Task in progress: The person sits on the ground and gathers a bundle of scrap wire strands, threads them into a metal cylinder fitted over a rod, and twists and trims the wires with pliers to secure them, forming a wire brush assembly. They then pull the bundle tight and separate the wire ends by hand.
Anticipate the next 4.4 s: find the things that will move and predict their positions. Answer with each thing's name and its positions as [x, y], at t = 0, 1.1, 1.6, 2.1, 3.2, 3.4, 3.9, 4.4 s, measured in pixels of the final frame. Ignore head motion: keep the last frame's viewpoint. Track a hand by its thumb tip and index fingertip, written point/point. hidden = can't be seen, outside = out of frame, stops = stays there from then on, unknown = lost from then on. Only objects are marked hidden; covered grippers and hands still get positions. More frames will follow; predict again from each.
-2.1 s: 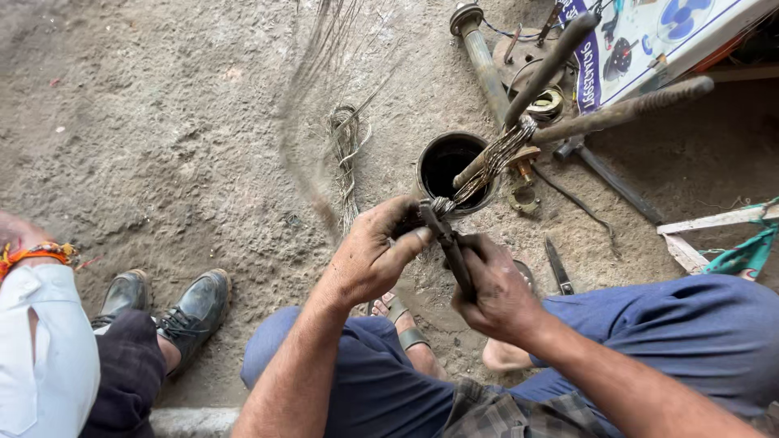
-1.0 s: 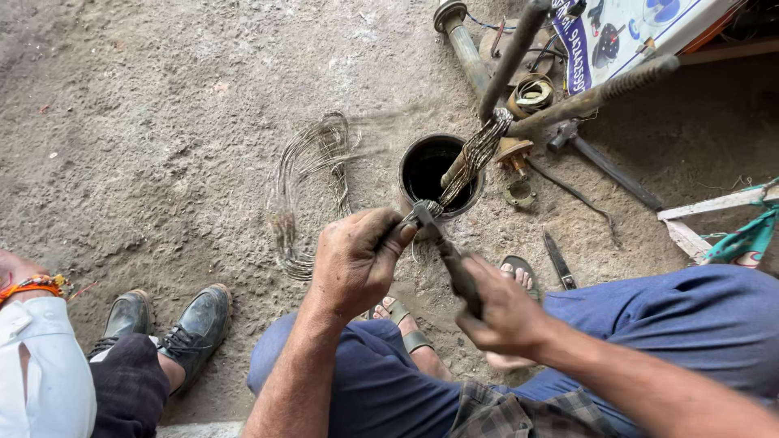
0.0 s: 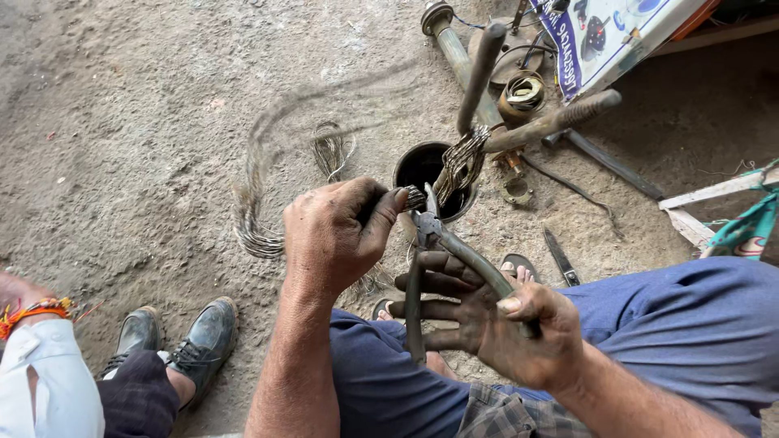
dark-handled cutting pliers: [436, 246] [434, 266] [432, 247] [435, 256] [439, 239] [442, 239] [430, 264] [426, 253]
bundle of scrap wire strands: [256, 237] [288, 260] [284, 256] [256, 249] [269, 239] [274, 244] [278, 253] [284, 265]
left hand: [406, 196]/[385, 205] [402, 226]/[393, 228] [402, 211]/[393, 212] [401, 189]/[385, 198] [401, 192]/[393, 197] [402, 202]/[388, 204] [390, 231]/[385, 230] [397, 206]/[381, 210]
right hand: [511, 308]/[420, 259] [442, 316]/[423, 264] [500, 305]/[426, 272] [516, 317]/[423, 275] [512, 292]/[438, 266] [516, 323]/[483, 299] [442, 316]/[424, 271] [508, 303]/[424, 275]

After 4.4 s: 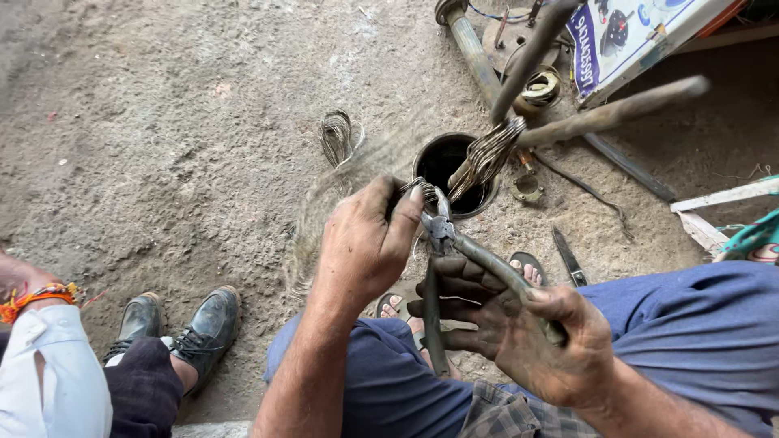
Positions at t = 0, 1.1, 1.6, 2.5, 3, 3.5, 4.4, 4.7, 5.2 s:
dark-handled cutting pliers: [448, 248] [459, 231] [433, 253] [457, 239] [435, 253] [451, 254] [451, 228] [458, 232] [444, 251]
bundle of scrap wire strands: [301, 255] [303, 240] [292, 244] [286, 238] [279, 240] [307, 216] [274, 210] [284, 229] [285, 236]
left hand: [418, 199]/[400, 202] [430, 179]/[408, 199] [412, 203]/[391, 217] [435, 189]/[405, 209] [407, 219]/[387, 227] [400, 204]/[392, 192] [426, 211]/[414, 177] [426, 208]/[401, 190] [413, 227]/[390, 222]
right hand: [534, 301]/[443, 270] [507, 316]/[461, 273] [437, 312]/[430, 270] [498, 307]/[459, 272] [437, 297]/[440, 263] [495, 330]/[443, 272] [520, 301]/[445, 259] [512, 314]/[467, 275] [466, 295]/[460, 258]

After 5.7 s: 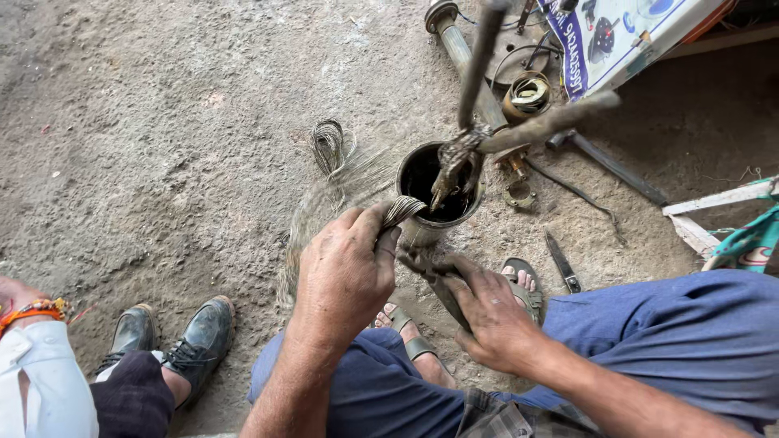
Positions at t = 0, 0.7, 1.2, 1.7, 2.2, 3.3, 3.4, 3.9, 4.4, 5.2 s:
dark-handled cutting pliers: [436, 277] [457, 314] stops
bundle of scrap wire strands: [296, 255] [399, 209] [376, 158] [232, 196] [308, 322] [353, 320] [355, 322] [371, 316] [371, 289] [377, 301]
left hand: [395, 231]/[387, 208] [421, 208]/[403, 223] [420, 185]/[422, 198] [207, 129]/[238, 174] [237, 268]/[269, 286] [202, 296]/[235, 295] [191, 298]/[231, 294] [220, 282]/[281, 256] [217, 288]/[273, 244] [213, 297]/[275, 251]
right hand: [458, 333]/[450, 274] [464, 256]/[478, 116] [420, 223]/[414, 142] [416, 237]/[410, 149] [457, 252]/[477, 125] [421, 322]/[410, 303] [432, 325]/[410, 299] [452, 308]/[444, 295] [456, 272]/[443, 269] [458, 288]/[462, 303]

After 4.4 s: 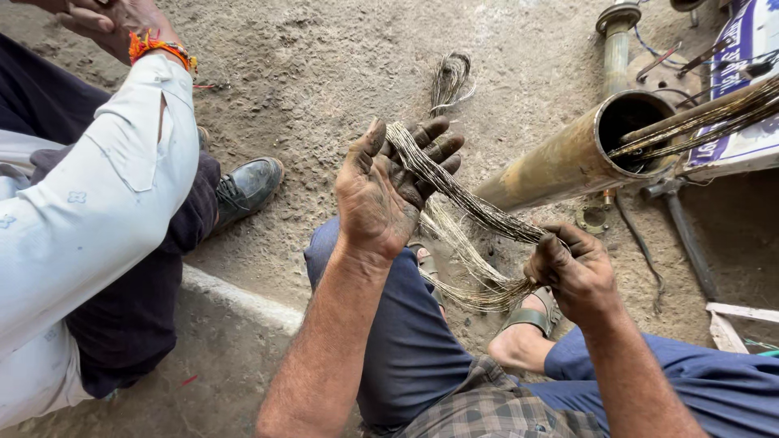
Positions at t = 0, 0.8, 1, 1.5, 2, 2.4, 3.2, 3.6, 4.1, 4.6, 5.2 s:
bundle of scrap wire strands: [481, 212] [490, 222] [490, 233] [478, 291] [433, 270] [463, 261] [472, 211] [475, 234] [464, 200] [469, 221] [476, 204]
left hand: [368, 126]/[428, 118] [361, 131]/[429, 124] [376, 137]/[424, 135] [441, 200]/[440, 191] [360, 136]/[368, 154] [407, 150]/[419, 162] [424, 185]/[467, 182] [460, 180]/[468, 187] [467, 183]/[480, 199] [460, 138]/[457, 162] [406, 77]/[439, 105]
right hand: [554, 242]/[539, 235] [568, 251]/[551, 270] [573, 258]/[558, 270] [548, 321]/[557, 301] [512, 337]/[520, 326] [520, 296]/[532, 291] [526, 214]/[526, 217] [505, 266]/[509, 258] [492, 283]/[484, 245] [507, 273]/[526, 279] [486, 309]/[480, 279]

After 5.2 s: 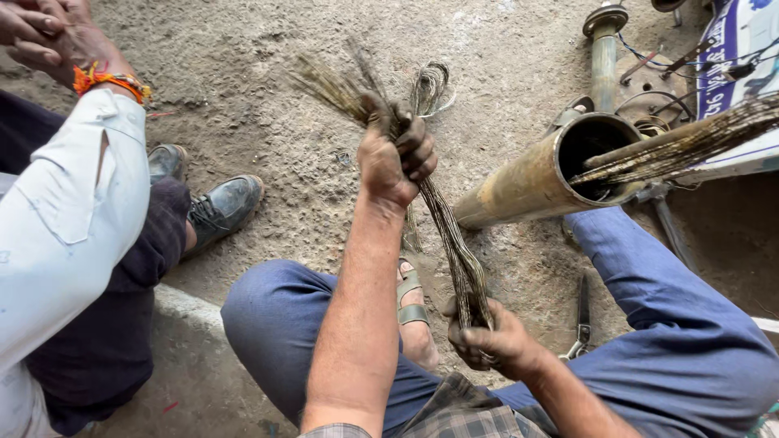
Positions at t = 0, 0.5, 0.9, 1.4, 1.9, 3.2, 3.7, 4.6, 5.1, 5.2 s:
bundle of scrap wire strands: [446, 225] [439, 197] [441, 226] [446, 235] [447, 239] [430, 242] [422, 219] [397, 207] [383, 111] [398, 128]
left hand: [367, 99]/[402, 126] [369, 120]/[390, 136] [356, 108]/[393, 123] [390, 142]/[407, 165] [384, 146]/[400, 159] [378, 150]/[388, 164] [398, 152]/[383, 160] [347, 201]/[338, 180] [360, 163]/[348, 158] [373, 179]/[358, 166]
right hand: [461, 332]/[456, 299] [498, 284]/[508, 263] [501, 329]/[465, 315] [528, 295]/[516, 264] [514, 310]/[527, 283] [456, 328]/[453, 324] [437, 296]/[446, 288] [496, 280]/[506, 252] [510, 257]/[514, 242] [541, 241]/[539, 230]

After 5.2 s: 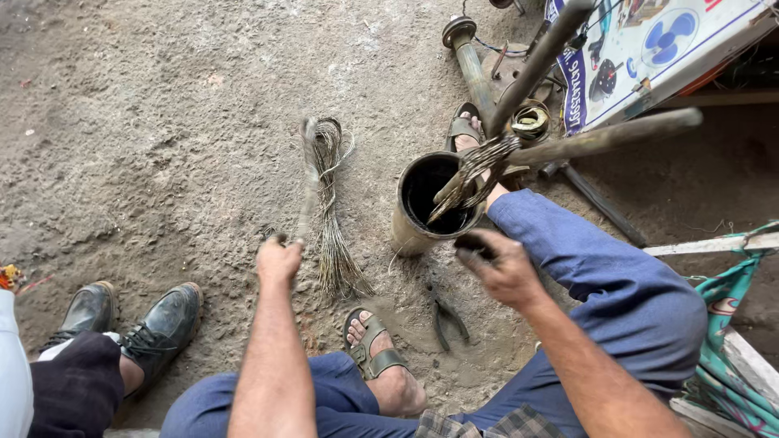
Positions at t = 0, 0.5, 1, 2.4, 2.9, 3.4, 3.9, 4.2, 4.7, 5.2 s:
bundle of scrap wire strands: [307, 189] [256, 241] stops
bundle of scrap wire strands: [475, 173] [495, 163] [489, 169] [440, 83] [475, 76] [579, 40] [678, 132] [762, 208] outside [570, 359]
left hand: [300, 244]/[282, 237] [448, 218]/[427, 183] [466, 199]/[453, 187] [450, 187]/[452, 188] [467, 187]/[464, 199] [526, 152]/[525, 167] unknown
right hand: [460, 255]/[456, 243] [507, 188]/[501, 163] [517, 190]/[493, 171] [572, 103]/[550, 114] [674, 41]/[622, 63] outside/[733, 173] outside outside/[735, 331] outside [602, 410]/[546, 395]

